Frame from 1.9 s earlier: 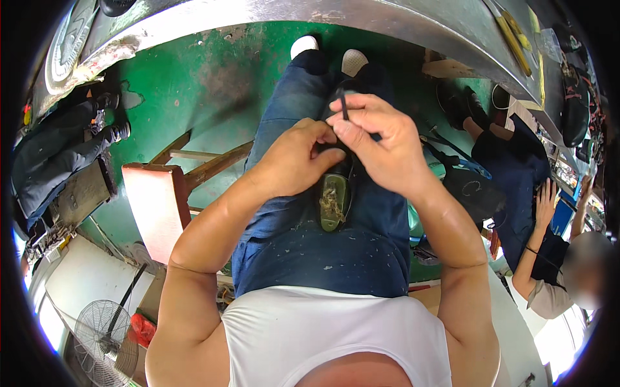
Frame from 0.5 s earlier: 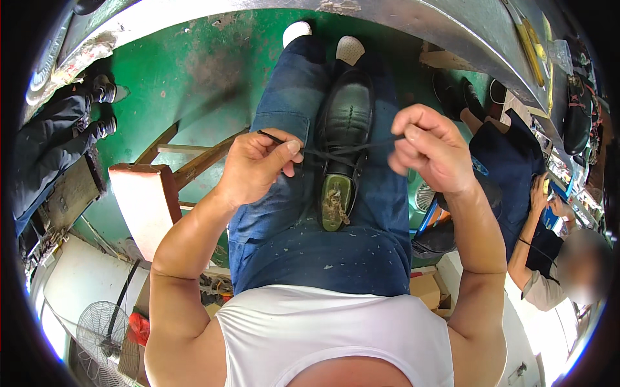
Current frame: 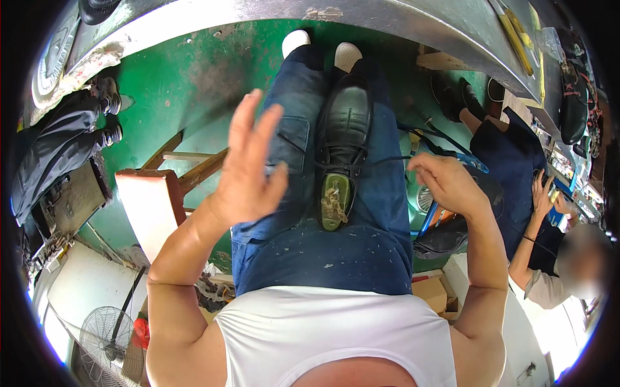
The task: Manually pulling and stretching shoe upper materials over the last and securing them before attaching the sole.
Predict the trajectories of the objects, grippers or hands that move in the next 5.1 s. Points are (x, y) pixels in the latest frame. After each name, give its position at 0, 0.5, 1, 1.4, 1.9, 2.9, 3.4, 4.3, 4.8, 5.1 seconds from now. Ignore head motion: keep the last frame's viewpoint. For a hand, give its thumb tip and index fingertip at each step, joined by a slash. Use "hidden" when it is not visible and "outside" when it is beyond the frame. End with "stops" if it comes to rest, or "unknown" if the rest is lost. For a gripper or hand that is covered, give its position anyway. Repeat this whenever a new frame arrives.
black shoe with black laces: (343, 150) (348, 144) (358, 150) (348, 145) (339, 153) (344, 155) (341, 146) hidden hidden hidden
black shoe with orange laces: (100, 9) (100, 9) (100, 9) (100, 9) (100, 9) (100, 9) (100, 9) hidden (340, 159) (340, 181)
lasting pliers with yellow handles: (513, 34) (513, 34) (513, 34) (513, 34) (513, 34) (513, 34) (513, 34) (513, 34) (515, 61) (473, 153)
left hand: (279, 140)/(280, 127) (310, 156)/(299, 162) (321, 164)/(330, 166) (324, 163)/(336, 145) (302, 185)/(300, 184) (325, 157)/(329, 159) (234, 88)/(217, 46) unknown
right hand: (421, 178)/(415, 168) (391, 159)/(388, 149) (367, 141)/(370, 134) (330, 186)/(330, 182) (340, 172)/(339, 176) (348, 175)/(350, 177) (318, 214)/(370, 148) unknown

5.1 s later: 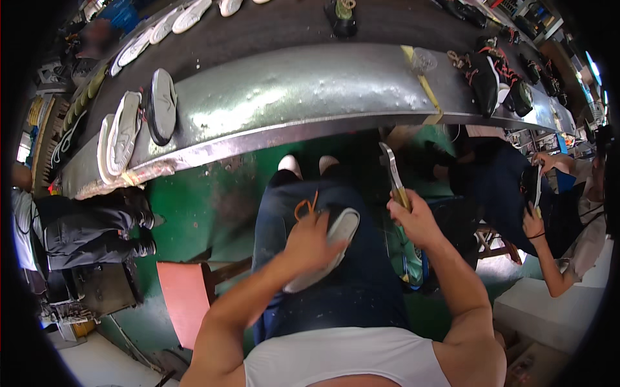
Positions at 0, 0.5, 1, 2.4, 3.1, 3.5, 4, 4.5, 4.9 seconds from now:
black shoe with orange laces: (326, 247) (312, 238) (298, 244) (331, 237) (323, 234) (332, 233) (333, 226) (337, 226) (332, 231)
lasting pliers with yellow handles: (395, 179) (342, 243) (313, 231) (352, 237) (340, 265) (341, 253) (342, 228) (342, 217) (348, 238)
left hand: (340, 240)/(323, 211) (313, 218)/(307, 188) (286, 217)/(285, 197) (314, 262)/(308, 224) (293, 235)/(313, 226) (303, 233)/(312, 226) (321, 236)/(315, 216) (335, 246)/(337, 220) (323, 264)/(308, 229)
right hand: (391, 204)/(393, 193) (355, 268)/(348, 256) (333, 247)/(333, 239) (361, 255)/(365, 240) (366, 274)/(361, 259) (374, 257)/(368, 246) (369, 239)/(365, 223) (360, 223)/(364, 219) (363, 252)/(366, 249)

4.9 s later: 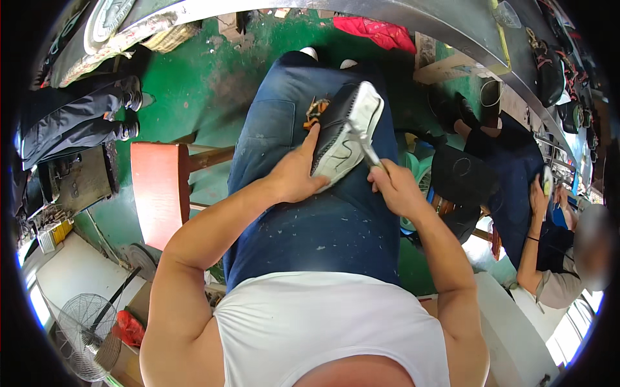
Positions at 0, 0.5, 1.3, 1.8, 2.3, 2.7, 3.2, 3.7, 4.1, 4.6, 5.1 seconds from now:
black shoe with orange laces: (346, 135) (335, 147) (340, 144) (341, 136) (341, 139) (340, 141) (341, 143) (338, 140) (342, 144) stops
lasting pliers with yellow handles: (368, 150) (392, 159) (361, 138) (363, 140) (374, 152) (372, 109) (358, 165) (350, 164) (353, 181) (359, 188) (354, 193)
left hand: (323, 172)/(316, 126) (352, 121)/(350, 101) (314, 118)/(334, 122) (341, 116)/(340, 102) (350, 115)/(348, 114) (353, 127)/(350, 122) (355, 130)/(350, 127) (348, 125)/(344, 123) (354, 139)/(344, 122) (349, 156)/(340, 122) (345, 152)/(331, 116)
right hand: (373, 173)/(376, 171) (385, 185)/(383, 175) (380, 162)/(390, 161) (364, 169)/(363, 170) (383, 176)/(367, 176) (382, 130)/(384, 145) (378, 185)/(379, 157) (357, 182)/(360, 172) (371, 197)/(374, 185) (367, 210)/(372, 206) (374, 215)/(376, 208)

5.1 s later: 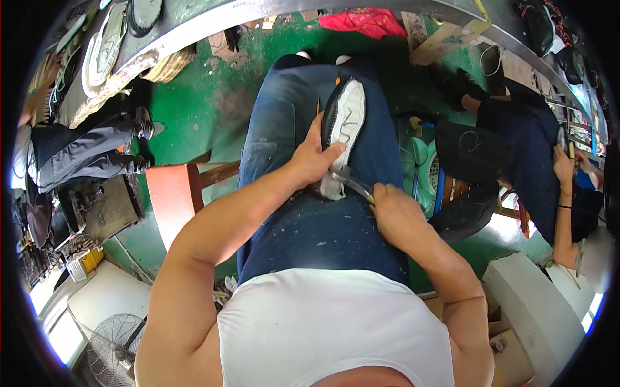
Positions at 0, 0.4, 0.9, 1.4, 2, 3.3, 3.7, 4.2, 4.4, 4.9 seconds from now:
black shoe with orange laces: (341, 135) (339, 138) (337, 138) (344, 135) (343, 131) (317, 115) (316, 123) (317, 124) (315, 106) (321, 116)
lasting pliers with yellow handles: (355, 185) (351, 180) (354, 182) (369, 179) (365, 159) outside stops
left hand: (342, 145)/(324, 113) (342, 146)/(326, 112) (339, 143)/(326, 111) (336, 165)/(319, 125) (337, 169)/(318, 118) (306, 125)/(306, 133) (315, 111)/(319, 117) (317, 114)/(327, 103) (316, 117)/(326, 101) (257, 127)/(265, 118)
right hand: (381, 206)/(382, 198) (378, 202)/(381, 194) (368, 199)/(373, 192) (380, 202)/(389, 202) (375, 180)/(382, 183) (350, 133)/(359, 146) (309, 87)/(334, 81) (326, 82)/(319, 91) (336, 106)/(326, 106) (350, 97)/(346, 101)

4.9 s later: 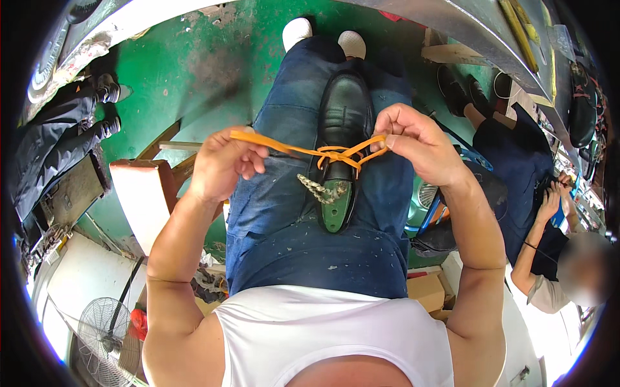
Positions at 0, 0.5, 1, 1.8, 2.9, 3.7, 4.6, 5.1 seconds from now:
lasting pliers with yellow handles: (518, 31) (518, 31) (518, 31) (518, 31) (518, 31) (518, 31) (518, 31) outside
left hand: (253, 144)/(263, 129) (290, 147)/(293, 150) (327, 154)/(346, 152) (257, 146)/(269, 101) unknown
right hand: (384, 137)/(379, 142) (398, 182)/(404, 185) (353, 161)/(352, 156) (347, 207)/(373, 155) unknown

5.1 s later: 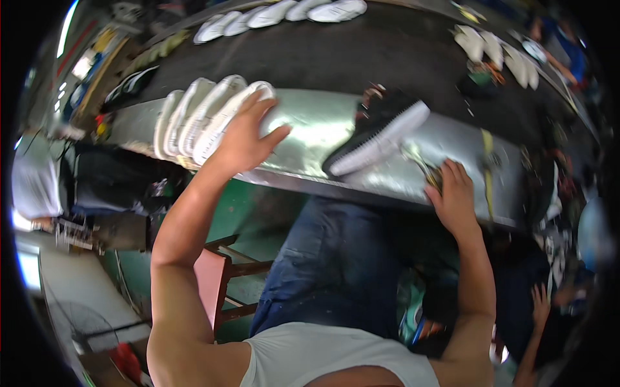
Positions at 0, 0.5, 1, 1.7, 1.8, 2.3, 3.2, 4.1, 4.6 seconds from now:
black shoe with red-brown laces: (378, 134) (375, 176) (327, 292) (320, 280) (327, 278) (350, 277) (367, 278) (366, 261) (368, 235)
lasting pliers with yellow handles: (425, 166) (422, 306) (346, 328) (330, 285) (334, 282) (337, 337) stops
pair of white shoe uppers: (228, 118) (217, 132) stops
left hand: (286, 129)/(274, 99) (421, 162)/(415, 125) (328, 281)/(334, 254) (304, 267)/(319, 240) (313, 264)/(324, 238) (337, 295)/(341, 275) (352, 285)/(358, 247) (353, 279)/(358, 238) (356, 266)/(346, 222)
right hand: (428, 189)/(442, 165) (407, 313)/(412, 303) (352, 334)/(347, 320) (344, 282)/(346, 272) (347, 282)/(350, 271) (377, 295)/(355, 301) (373, 285)/(363, 286) (360, 294)/(362, 255) (354, 294)/(378, 255)

